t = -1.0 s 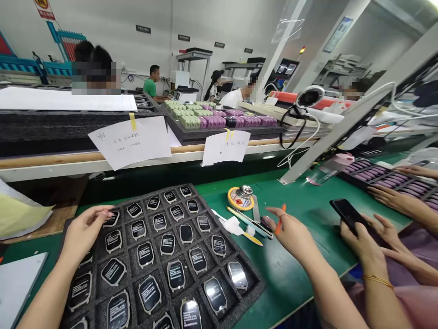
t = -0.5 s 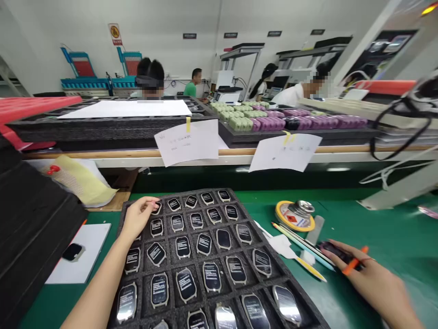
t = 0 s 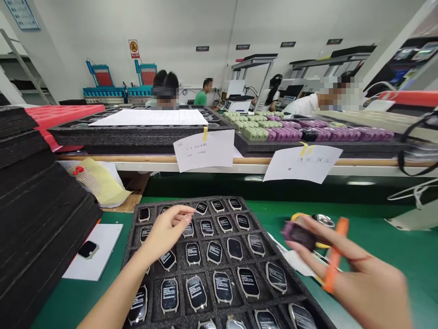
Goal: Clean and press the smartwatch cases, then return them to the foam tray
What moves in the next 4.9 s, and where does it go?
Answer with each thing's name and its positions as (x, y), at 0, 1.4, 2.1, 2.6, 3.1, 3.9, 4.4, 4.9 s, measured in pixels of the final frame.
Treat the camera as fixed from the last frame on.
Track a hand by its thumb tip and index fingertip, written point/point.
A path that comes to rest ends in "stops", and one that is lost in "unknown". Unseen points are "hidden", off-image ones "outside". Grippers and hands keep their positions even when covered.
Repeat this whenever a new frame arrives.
purple smartwatch: (300, 236) (193, 224) (189, 230) (190, 232) (189, 231) (176, 239) stops
orange pry stick: (336, 255) (226, 222) (222, 226) (222, 225) (224, 221) (233, 268) (238, 270) (317, 236)
left hand: (190, 216)/(194, 211) (204, 239)/(203, 219) (201, 237)/(202, 222) (203, 238)/(202, 218) (192, 227)/(199, 219) (194, 239)/(189, 229) (191, 239)/(188, 232) (193, 239)/(187, 225)
right hand: (275, 242)/(280, 216) (199, 223)/(185, 206) (196, 222)/(182, 213) (196, 223)/(182, 213) (203, 214)/(186, 205) (209, 249)/(201, 263) (206, 248)/(203, 267) (296, 226)/(294, 234)

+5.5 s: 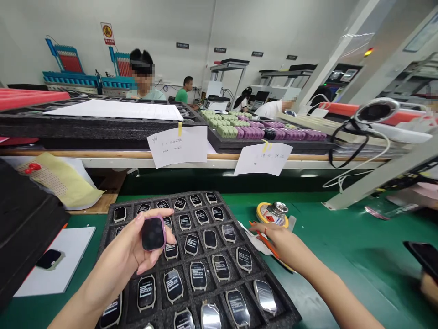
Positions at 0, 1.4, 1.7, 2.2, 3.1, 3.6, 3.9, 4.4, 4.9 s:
purple smartwatch: (153, 233) (167, 250) (167, 245) (166, 233) (168, 244) (169, 235) (166, 235) (169, 243) (164, 237)
orange pry stick: (272, 248) (190, 240) (191, 237) (187, 227) (194, 220) (199, 232) (195, 233) (201, 229) (192, 233)
left hand: (149, 211)/(170, 211) (161, 227)/(175, 222) (163, 222)/(176, 217) (181, 255)/(178, 218) (169, 249)/(176, 218) (176, 259)/(162, 203) (175, 244)/(178, 217) (169, 253)/(173, 221) (180, 267)/(161, 200)
right hand: (259, 232)/(250, 232) (157, 274)/(150, 224) (160, 271)/(151, 220) (162, 244)/(154, 213) (170, 240)/(186, 229) (169, 247)/(197, 248) (165, 246)/(189, 250) (168, 269)/(194, 241) (161, 256)/(175, 245)

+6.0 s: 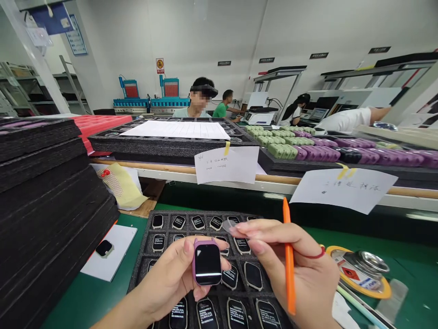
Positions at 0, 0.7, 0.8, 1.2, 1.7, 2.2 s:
orange pry stick: (289, 255) (239, 265) (238, 263) (308, 254) (275, 291) (232, 271)
clear protective film: (231, 228) (194, 235) (194, 233) (242, 216) (206, 259) hidden
left hand: (194, 234)/(223, 243) (196, 237)/(218, 255) (195, 236)/(217, 251) (195, 231)/(221, 239) (193, 233)/(217, 239) (204, 241)/(214, 251)
right hand: (248, 239)/(250, 241) (199, 291)/(201, 234) (198, 293)/(200, 232) (258, 229)/(260, 225) (235, 291)/(212, 278) (198, 284)/(198, 237)

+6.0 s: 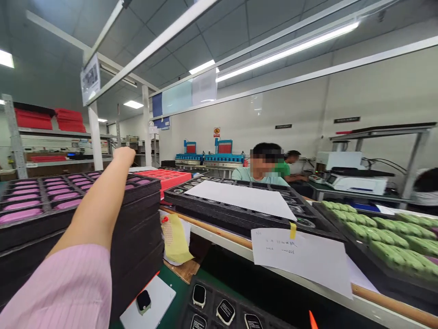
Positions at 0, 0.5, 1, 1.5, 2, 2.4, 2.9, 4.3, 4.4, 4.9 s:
orange pry stick: hidden hidden hidden outside (267, 323) (254, 305) (249, 301) stops
silver smartwatch: (226, 312) (226, 312) (226, 312) (226, 312) (229, 308) (218, 302) (219, 302) (216, 300) stops
left hand: (144, 154)/(140, 150) (142, 161)/(139, 160) (152, 158)/(150, 156) (226, 292)/(231, 295) (232, 315)/(229, 303) (228, 317)/(230, 305) (228, 317)/(228, 307) (225, 315)/(227, 294) (224, 314)/(226, 294) (223, 312)/(226, 294)

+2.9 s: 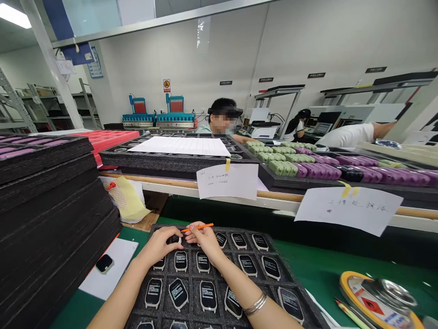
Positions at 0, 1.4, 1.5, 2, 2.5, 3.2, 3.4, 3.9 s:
orange pry stick: (197, 228) (195, 229) (195, 230) (196, 228) (214, 215) (212, 218) stops
left hand: (183, 245)/(182, 238) (180, 244)/(181, 230) (180, 244)/(181, 230) (179, 243)/(180, 230) (182, 240)/(185, 232) (207, 244)/(206, 238) (207, 244)/(207, 238) (206, 246)/(203, 238)
right hand: (188, 223)/(185, 225) (184, 227)/(183, 228) (184, 226)/(183, 228) (184, 226)/(182, 227) (202, 212)/(199, 214) (205, 214)/(203, 216) (203, 215)/(202, 217) (202, 218)/(201, 222)

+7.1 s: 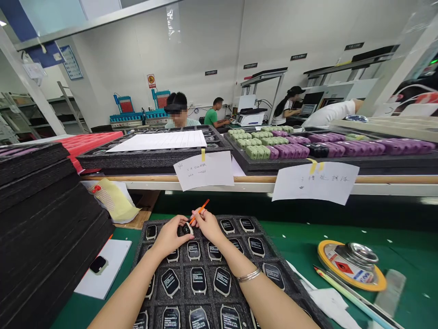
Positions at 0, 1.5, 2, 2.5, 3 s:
orange pry stick: (199, 213) (200, 212) (205, 225) (201, 227) (200, 228)
left hand: (192, 230)/(189, 221) (194, 254)/(196, 250) (191, 263)/(192, 253) (193, 260)/(192, 248) (191, 261)/(188, 236)
right hand: (189, 211)/(189, 212) (191, 209)/(190, 208) (193, 222)/(191, 225) (191, 225)/(190, 230) (190, 228)/(189, 233)

